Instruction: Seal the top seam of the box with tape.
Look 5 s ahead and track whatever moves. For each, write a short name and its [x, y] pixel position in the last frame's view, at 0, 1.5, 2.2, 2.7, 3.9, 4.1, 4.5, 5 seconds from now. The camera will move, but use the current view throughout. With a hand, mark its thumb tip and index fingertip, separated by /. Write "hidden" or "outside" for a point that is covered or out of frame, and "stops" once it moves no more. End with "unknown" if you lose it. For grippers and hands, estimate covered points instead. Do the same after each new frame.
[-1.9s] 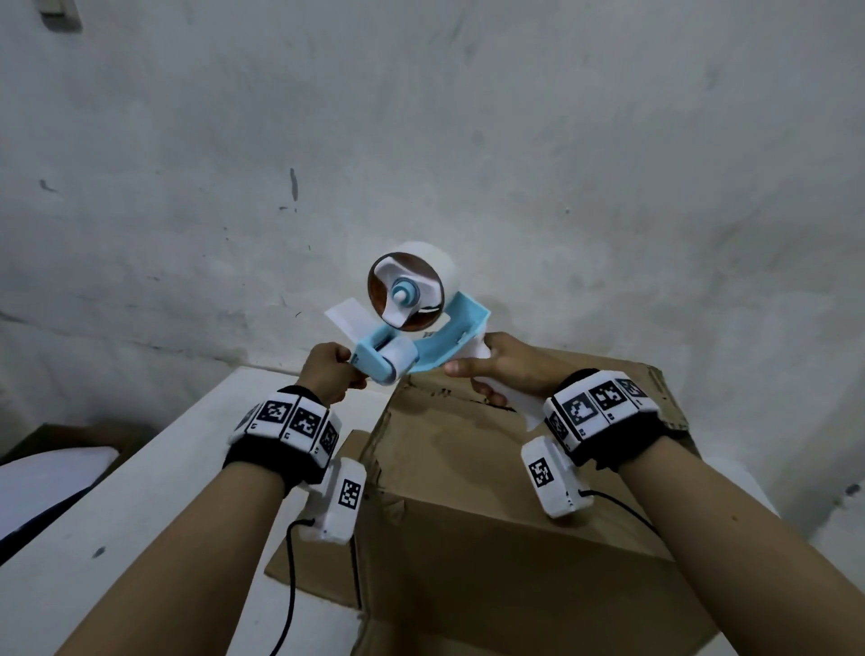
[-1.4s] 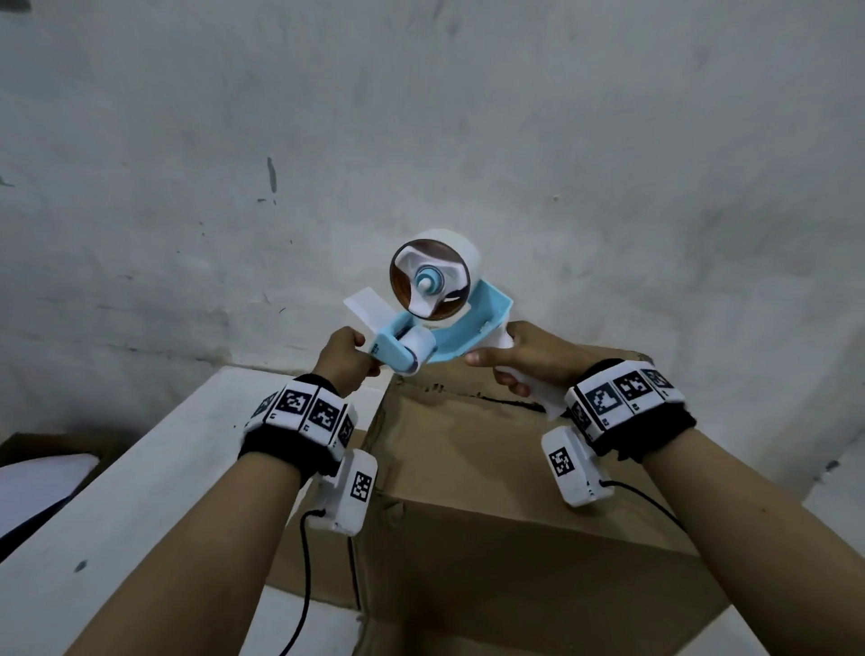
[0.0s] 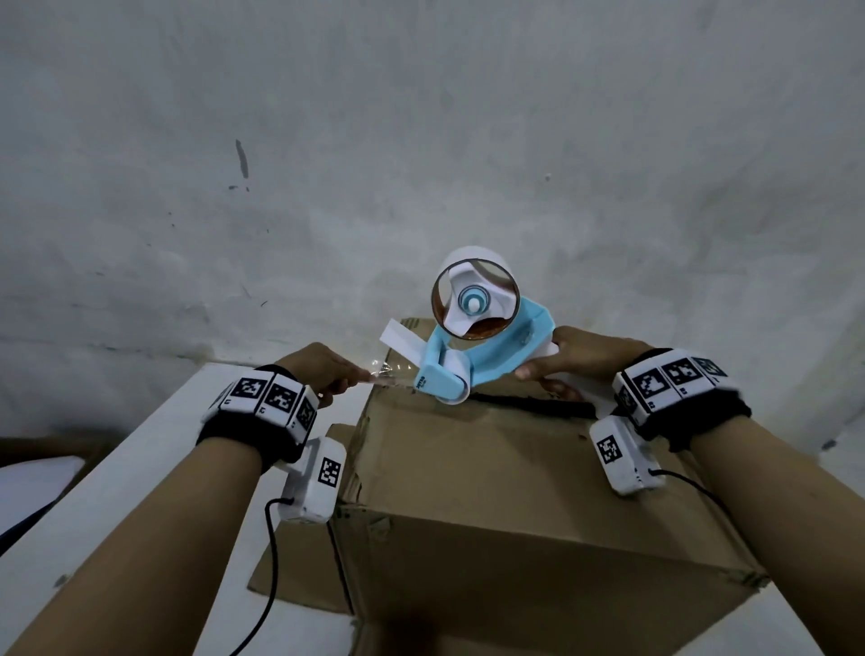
blue and white tape dispenser: [481, 341] [480, 361] [544, 347] [698, 386] [707, 401] [710, 406] [702, 397] [731, 387]
left hand: [363, 378]/[366, 387] [379, 376]/[390, 380] [409, 385]/[385, 394] [445, 378]/[415, 363] [719, 458]/[648, 409] [813, 474]/[647, 417] [745, 461]/[643, 404] [814, 470]/[662, 404]
right hand: [510, 376]/[530, 379] [512, 400]/[531, 400] [588, 387]/[605, 387] [718, 420]/[772, 429] [726, 446]/[759, 453] [730, 451]/[785, 462] [730, 439]/[759, 449] [747, 435]/[780, 446]

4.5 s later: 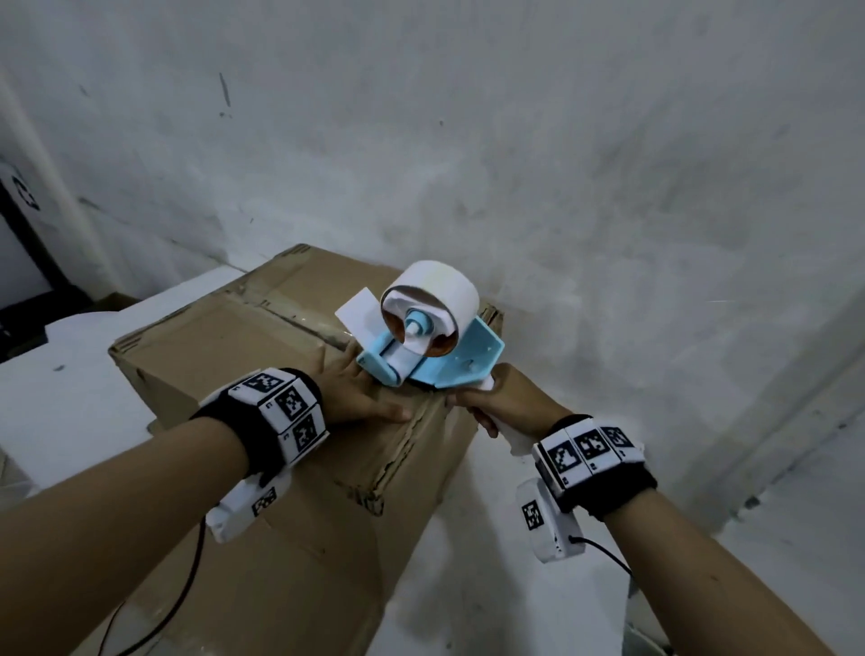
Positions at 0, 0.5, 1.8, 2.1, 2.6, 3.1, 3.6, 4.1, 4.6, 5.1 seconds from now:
blue and white tape dispenser: [427, 345] [465, 345] [472, 351] [471, 355] [546, 360] [550, 417] [532, 452] [577, 391] [504, 292] [485, 304]
left hand: [425, 410]/[400, 345] [459, 430]/[420, 350] [461, 430]/[436, 358] [458, 433]/[439, 375] [450, 434]/[446, 380] [463, 425]/[445, 361] [451, 416]/[463, 366] [473, 405]/[463, 352] [450, 386]/[442, 362] [417, 371]/[410, 342]
right hand: [449, 395]/[462, 410] [469, 398]/[491, 415] [497, 398]/[530, 416] [500, 404]/[524, 418] [591, 418]/[631, 436] [573, 469]/[605, 492] [547, 512]/[568, 528] [575, 448]/[598, 470] [474, 363]/[496, 339] [450, 371]/[480, 340]

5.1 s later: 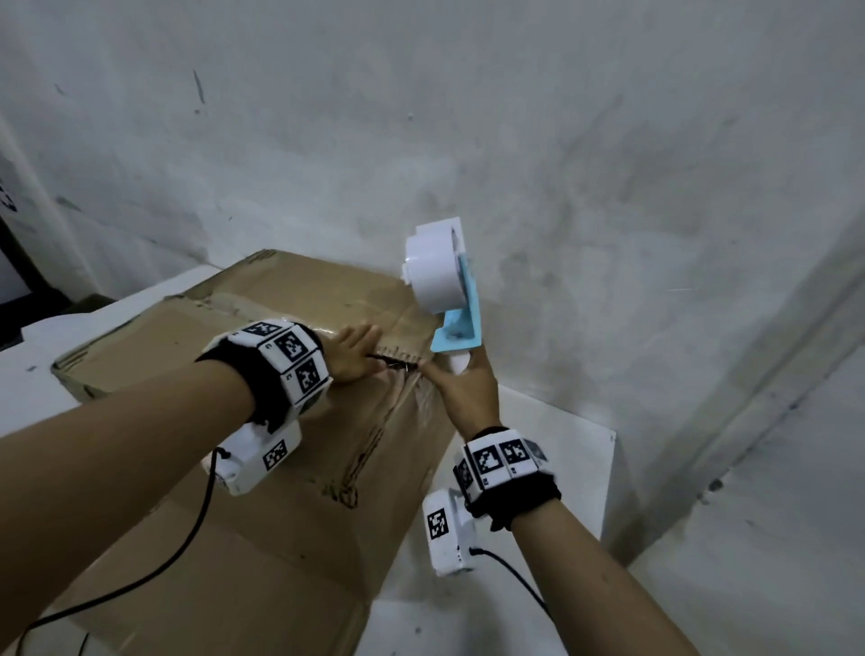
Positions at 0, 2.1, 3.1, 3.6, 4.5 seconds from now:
blue and white tape dispenser: [447, 293] [325, 245] [392, 393] [412, 395] [422, 337]
left hand: [380, 360]/[376, 333] [231, 283]/[236, 255] [331, 362]/[330, 379] [353, 337]/[352, 343] [389, 286]/[400, 270]
right hand: [412, 359]/[445, 330] [334, 322]/[333, 323] [344, 482]/[345, 505] [368, 466]/[356, 489] [377, 401]/[368, 421]

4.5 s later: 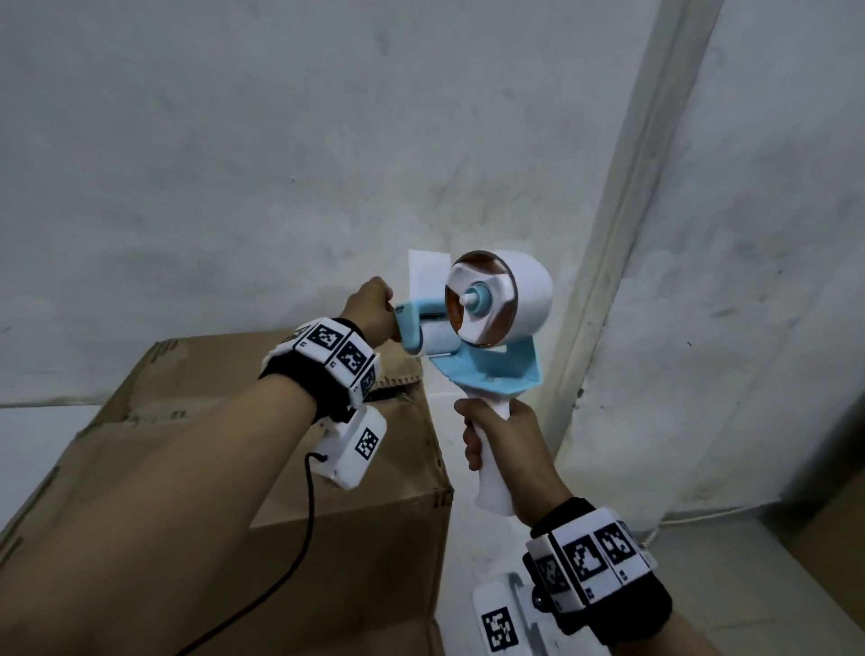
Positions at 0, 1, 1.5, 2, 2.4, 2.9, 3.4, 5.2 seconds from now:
blue and white tape dispenser: [481, 338] [468, 327] [472, 318] [447, 327] [450, 330] [449, 329] [467, 340] [518, 572]
left hand: [394, 321]/[390, 307] [387, 291]/[366, 268] [412, 300]/[402, 276] [407, 324]/[402, 301] [401, 308]/[407, 285] unknown
right hand: [460, 400]/[466, 415] [444, 378]/[451, 393] [453, 373]/[458, 387] [430, 368]/[433, 384] [432, 374]/[434, 387] [431, 373]/[435, 388] [452, 400]/[456, 419] outside

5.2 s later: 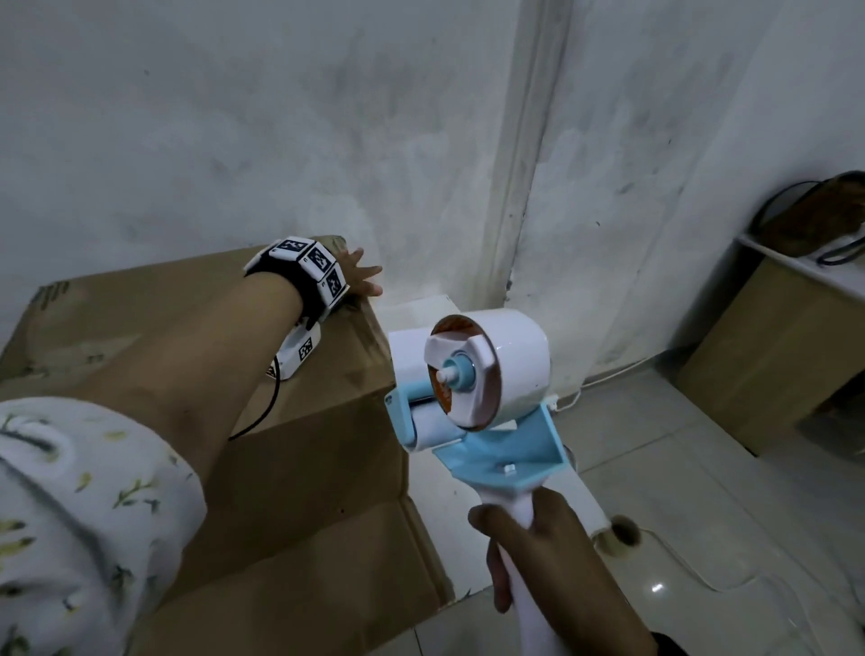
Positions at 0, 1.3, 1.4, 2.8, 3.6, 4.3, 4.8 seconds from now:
blue and white tape dispenser: [481, 419] [483, 446] [480, 443] [498, 289] [469, 231] [351, 201] [386, 216]
right hand: [464, 512]/[493, 576] [466, 527]/[486, 575] [458, 510]/[470, 549] [491, 344]/[488, 351] [471, 277]/[468, 278] [365, 245]/[358, 246] [390, 249]/[382, 246]

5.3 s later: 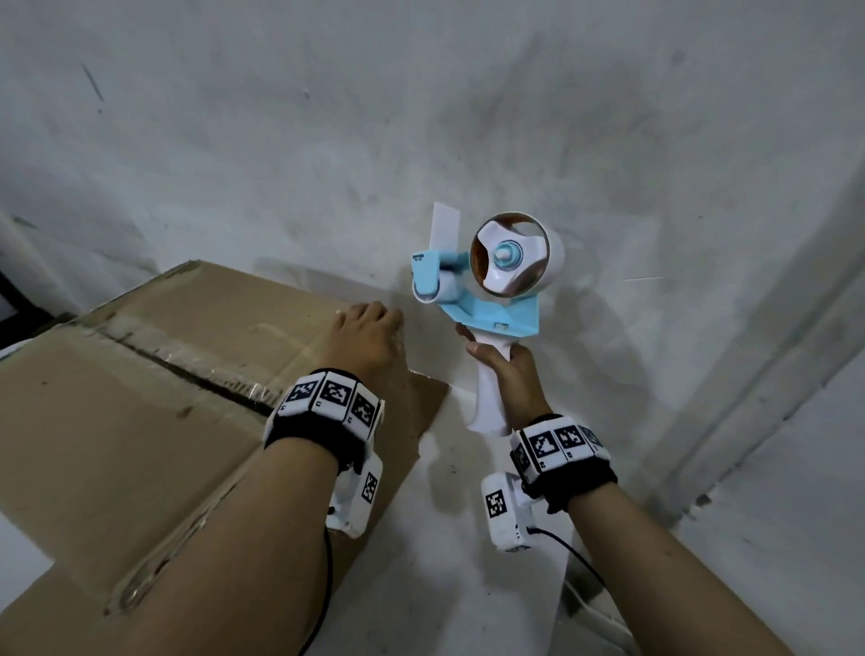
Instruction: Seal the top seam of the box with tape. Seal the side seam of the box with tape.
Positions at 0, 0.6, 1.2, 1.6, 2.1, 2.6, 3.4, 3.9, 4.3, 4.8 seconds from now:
blue and white tape dispenser: [492, 291] [479, 298] [473, 293] [469, 277] [431, 337] [366, 401] outside outside outside outside
left hand: [397, 337]/[400, 321] [414, 333]/[402, 329] [396, 331]/[401, 311] [405, 330]/[382, 285] [263, 479]/[278, 409] [126, 641]/[118, 536] outside outside outside outside
right hand: [470, 344]/[467, 326] [462, 352]/[459, 335] [457, 345]/[457, 328] [450, 335]/[452, 319] [404, 420]/[404, 405] [322, 512]/[362, 458] outside/[9, 593] outside outside outside

